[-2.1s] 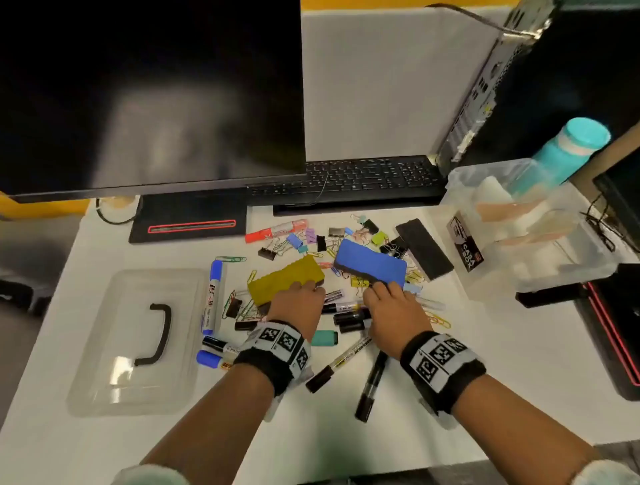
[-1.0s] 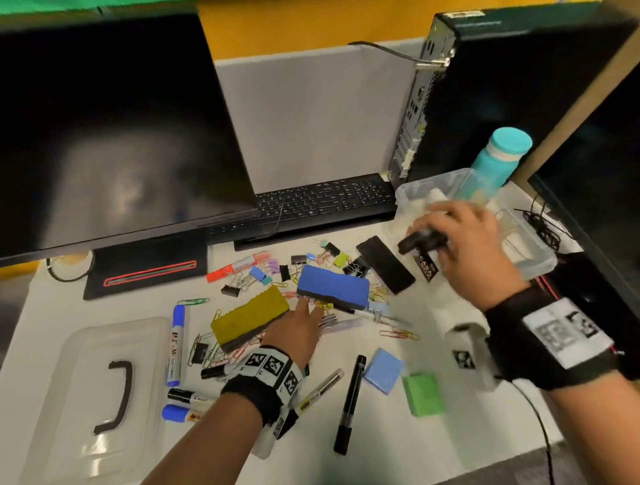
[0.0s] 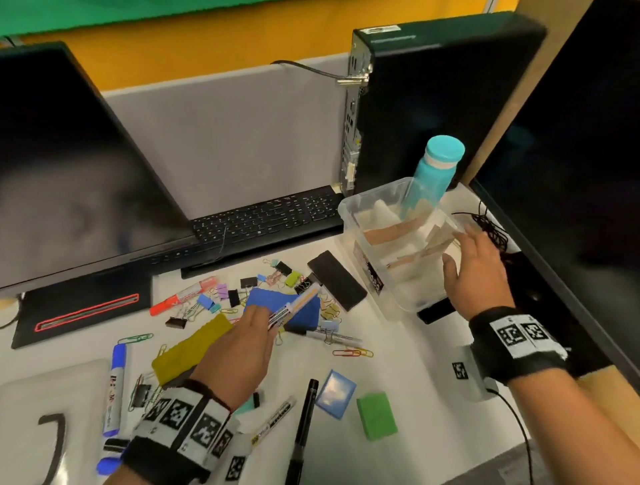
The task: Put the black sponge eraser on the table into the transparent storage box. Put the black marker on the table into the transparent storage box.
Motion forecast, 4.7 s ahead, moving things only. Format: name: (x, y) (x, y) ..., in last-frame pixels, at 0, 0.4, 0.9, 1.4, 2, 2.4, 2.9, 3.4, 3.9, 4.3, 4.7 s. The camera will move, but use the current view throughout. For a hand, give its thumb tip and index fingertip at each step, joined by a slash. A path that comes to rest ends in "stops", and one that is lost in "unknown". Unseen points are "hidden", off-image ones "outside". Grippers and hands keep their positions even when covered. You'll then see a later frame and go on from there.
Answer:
long black marker: (303, 431) (303, 431) (303, 431) (301, 439) (298, 432) (354, 316) (343, 322) (426, 222) (417, 214) hidden hidden
thin white pen with black cap: (324, 335) (324, 335) (324, 335) (324, 335) (324, 335) (324, 335) (317, 346) (387, 249) hidden hidden hidden
bunch of white markers: (294, 305) (405, 233) hidden hidden hidden hidden hidden hidden hidden hidden hidden
white marker with printed label: (270, 424) (270, 424) (270, 424) (270, 424) (270, 405) (250, 394) (244, 372) (204, 324) (203, 332) (232, 357) (329, 291)
teal highlighter: (250, 402) (250, 402) (250, 402) (250, 402) (250, 402) (250, 402) (242, 393) (226, 361) (217, 369) (242, 369) (331, 300)
left hand: (278, 324)/(277, 324) (393, 237)/(393, 230) (404, 236)/(413, 230) (250, 367)/(255, 371) (252, 426)/(252, 407) (229, 412)/(235, 392) (241, 403)/(233, 377) (213, 339)/(214, 331) (208, 341)/(220, 337) (239, 374)/(242, 351) (330, 306)/(332, 278)
right hand: (449, 259)/(457, 236) (459, 268)/(469, 239) (458, 267)/(465, 240) (320, 407)/(310, 403) (309, 437)/(288, 428) (358, 338)/(363, 334) (348, 343)/(349, 334) (430, 240)/(426, 233) (419, 232)/(420, 226) (411, 250)/(391, 238) (455, 267)/(461, 245)

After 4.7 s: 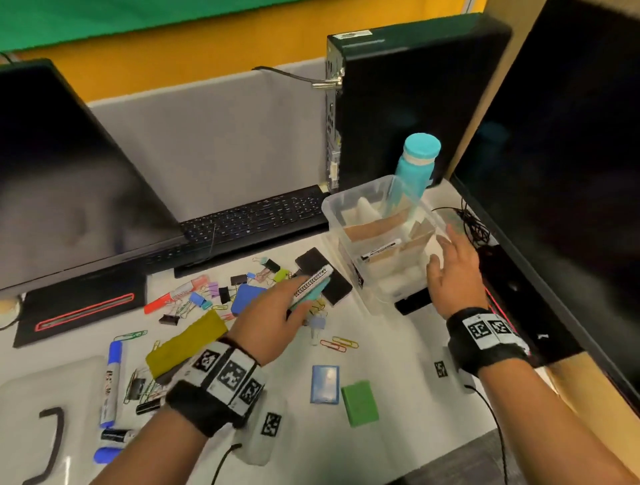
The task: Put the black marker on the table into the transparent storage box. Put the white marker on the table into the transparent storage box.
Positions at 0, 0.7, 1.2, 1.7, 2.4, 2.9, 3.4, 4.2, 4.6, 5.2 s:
blue-capped marker with orange label: (108, 455) (108, 455) (108, 455) (142, 464) (159, 452) (166, 412) (227, 315) (308, 272) (405, 235) hidden
black-capped white marker: (152, 405) (152, 405) (152, 405) (152, 405) (162, 402) (182, 333) (379, 210) (384, 246) stops
black-capped pale marker: hidden hidden (184, 472) outside (150, 411) (161, 339) (363, 223) hidden hidden hidden
left hand: (309, 297)/(312, 270) (396, 221)/(401, 216) (168, 320)/(177, 317) (133, 463)/(133, 442) (149, 457)/(154, 427) (149, 423)/(155, 418) (208, 339)/(218, 325) (288, 290)/(297, 270) (382, 241)/(382, 236) (335, 285)/(340, 251)
right hand: (433, 258)/(439, 237) (438, 263)/(443, 235) (352, 306)/(341, 285) (221, 484)/(206, 470) (184, 395)/(186, 380) (188, 356)/(193, 339) (402, 223)/(393, 207) (428, 246)/(430, 222) (434, 252)/(439, 224) (433, 253)/(439, 220)

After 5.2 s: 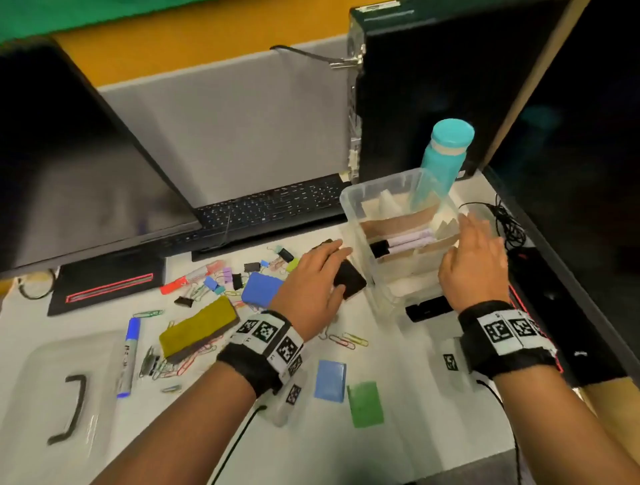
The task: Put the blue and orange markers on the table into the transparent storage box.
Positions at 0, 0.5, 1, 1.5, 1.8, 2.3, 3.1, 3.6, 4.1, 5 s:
yellow sponge eraser: (198, 328) (198, 328) (198, 328) (198, 328) (198, 328) (213, 324) (170, 349) stops
blue and gray sponge eraser: (262, 290) (262, 290) (262, 290) (262, 290) (262, 290) (250, 321) (268, 359) stops
blue-capped white marker: (128, 357) (128, 357) (131, 342) (104, 346) (146, 338) (202, 311) (217, 286) (253, 303) (408, 232) (398, 249)
orange marker: (191, 277) (191, 277) (187, 281) (184, 275) (274, 262) (272, 311) (404, 205) (404, 242) (412, 241) (412, 241)
left hand: (342, 283)/(349, 246) (143, 381)/(152, 367) (132, 347)/(122, 344) (103, 357)/(95, 363) (138, 355)/(134, 351) (202, 341)/(192, 309) (208, 300)/(207, 291) (258, 312)/(246, 287) (402, 237)/(408, 220) (261, 371)/(244, 342)
right hand: (453, 254)/(462, 217) (256, 332)/(247, 326) (188, 290)/(184, 279) (177, 284)/(174, 265) (253, 289)/(265, 270) (262, 327)/(261, 305) (406, 220)/(398, 205) (417, 232)/(400, 223) (444, 254)/(451, 225) (312, 326)/(300, 310)

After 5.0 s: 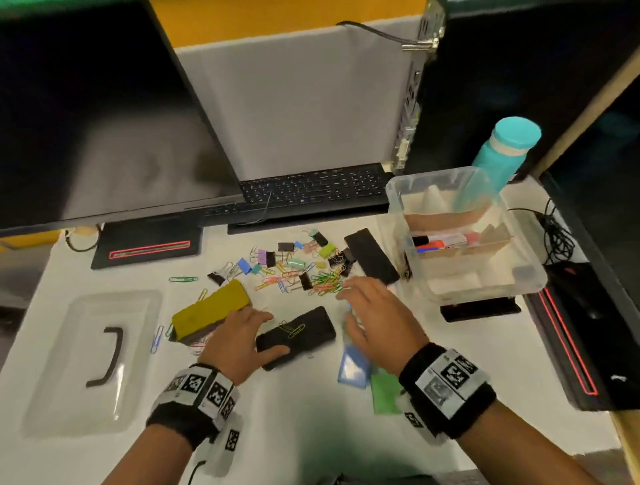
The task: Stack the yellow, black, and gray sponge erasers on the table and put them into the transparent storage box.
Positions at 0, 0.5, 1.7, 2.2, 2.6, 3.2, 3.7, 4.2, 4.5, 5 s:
yellow sponge eraser: (210, 311) (210, 311) (210, 311) (234, 301) (229, 303) (236, 297) (241, 301) (256, 296) (249, 301) (236, 300)
blue and gray sponge eraser: (296, 337) (287, 321) (243, 308) (295, 269) (290, 289) (266, 322) (275, 284) (263, 293) (256, 299) (243, 299)
black eraser with white layer: (372, 257) (372, 257) (372, 257) (372, 257) (372, 257) (372, 257) (372, 257) (372, 257) (357, 245) (361, 238)
left hand: (291, 346)/(275, 316) (277, 332)/(264, 297) (222, 302)/(224, 277) (223, 317)/(211, 283) (208, 294)/(223, 295) (211, 287)/(231, 289) (219, 294)/(229, 279) (259, 283)/(257, 265) (257, 281)/(250, 267) (242, 282)/(239, 268)
right hand: (349, 310)/(337, 293) (308, 329)/(306, 300) (236, 324)/(249, 282) (277, 291)/(291, 282) (274, 318)/(283, 296) (264, 348)/(256, 297) (249, 297)/(265, 277) (252, 264)/(245, 263) (352, 257)/(371, 234) (349, 254)/(374, 235)

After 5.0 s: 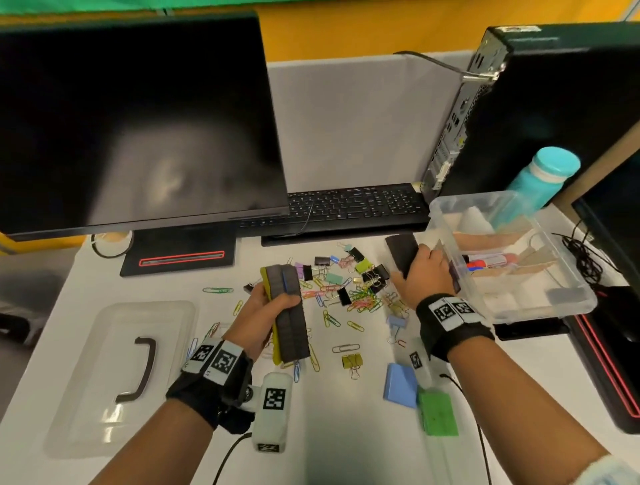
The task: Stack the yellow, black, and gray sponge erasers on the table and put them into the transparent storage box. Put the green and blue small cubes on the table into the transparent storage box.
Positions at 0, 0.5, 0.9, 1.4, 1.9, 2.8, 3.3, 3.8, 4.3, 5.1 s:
yellow sponge eraser: (277, 313) (286, 288) (305, 250) (429, 222) (560, 291) (534, 297) (518, 304) (504, 307) hidden hidden
blue and gray sponge eraser: (293, 312) (301, 285) (323, 247) (440, 209) (547, 274) (522, 287) (511, 297) (499, 300) hidden hidden
black eraser with white layer: (406, 255) (314, 280) (342, 242) (508, 190) (608, 254) (586, 270) (573, 279) (567, 286) (601, 312) (601, 312)
green small block: (437, 412) (437, 412) (437, 412) (437, 412) (437, 412) (437, 412) (437, 412) (437, 412) (437, 412) (500, 328)
left hand: (298, 294)/(291, 279) (318, 264)/(299, 250) (347, 233)/(318, 210) (463, 230)/(406, 169) (520, 295)/(525, 236) (512, 307)/(499, 260) (521, 340)/(480, 312) (499, 334)/(468, 315) (465, 326)/(469, 295) (400, 379)/(382, 360)
right hand: (395, 271)/(418, 252) (316, 284)/(307, 257) (367, 238)/(332, 255) (451, 260)/(470, 206) (579, 294)/(559, 245) (548, 297)/(541, 265) (535, 291)/(537, 305) (513, 290)/(513, 306) (504, 297)/(504, 291) (486, 339)/(498, 321)

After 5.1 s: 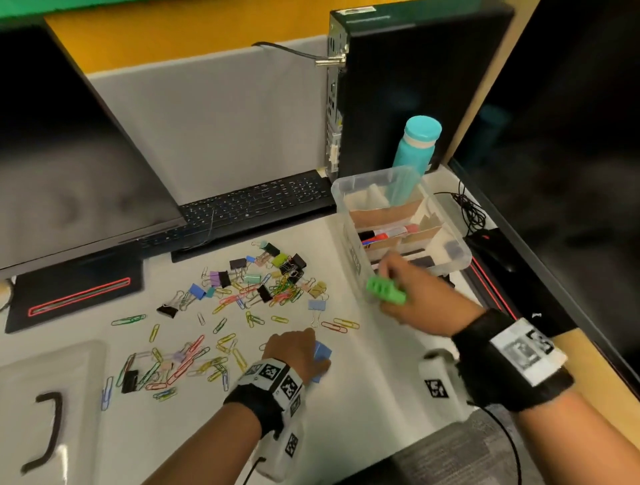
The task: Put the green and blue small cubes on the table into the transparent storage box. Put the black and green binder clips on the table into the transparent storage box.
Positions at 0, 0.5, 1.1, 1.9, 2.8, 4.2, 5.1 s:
green small block: (386, 290) (394, 260) (387, 269) stops
blue small block: (320, 356) (301, 318) (315, 306) (412, 258) (412, 265) stops
black binder clip: (296, 263) (296, 263) (296, 263) (296, 263) (296, 263) (303, 275) (313, 283)
black binder clip: (264, 293) (264, 293) (264, 293) (264, 293) (264, 293) (237, 306) hidden
green binder clip: (280, 259) (280, 259) (280, 259) (280, 259) (280, 259) (280, 259) (304, 255)
left hand: (325, 358)/(309, 345) (308, 322)/(305, 305) (319, 317)/(317, 283) (405, 294)/(390, 256) (252, 344)/(250, 325) (245, 307)/(245, 301) (257, 288)/(245, 275)
right hand: (376, 303)/(382, 284) (388, 265)/(391, 254) (398, 250)/(398, 253) (417, 254)/(428, 237) (309, 255)/(313, 259) (290, 255)/(293, 267) (304, 270)/(296, 266)

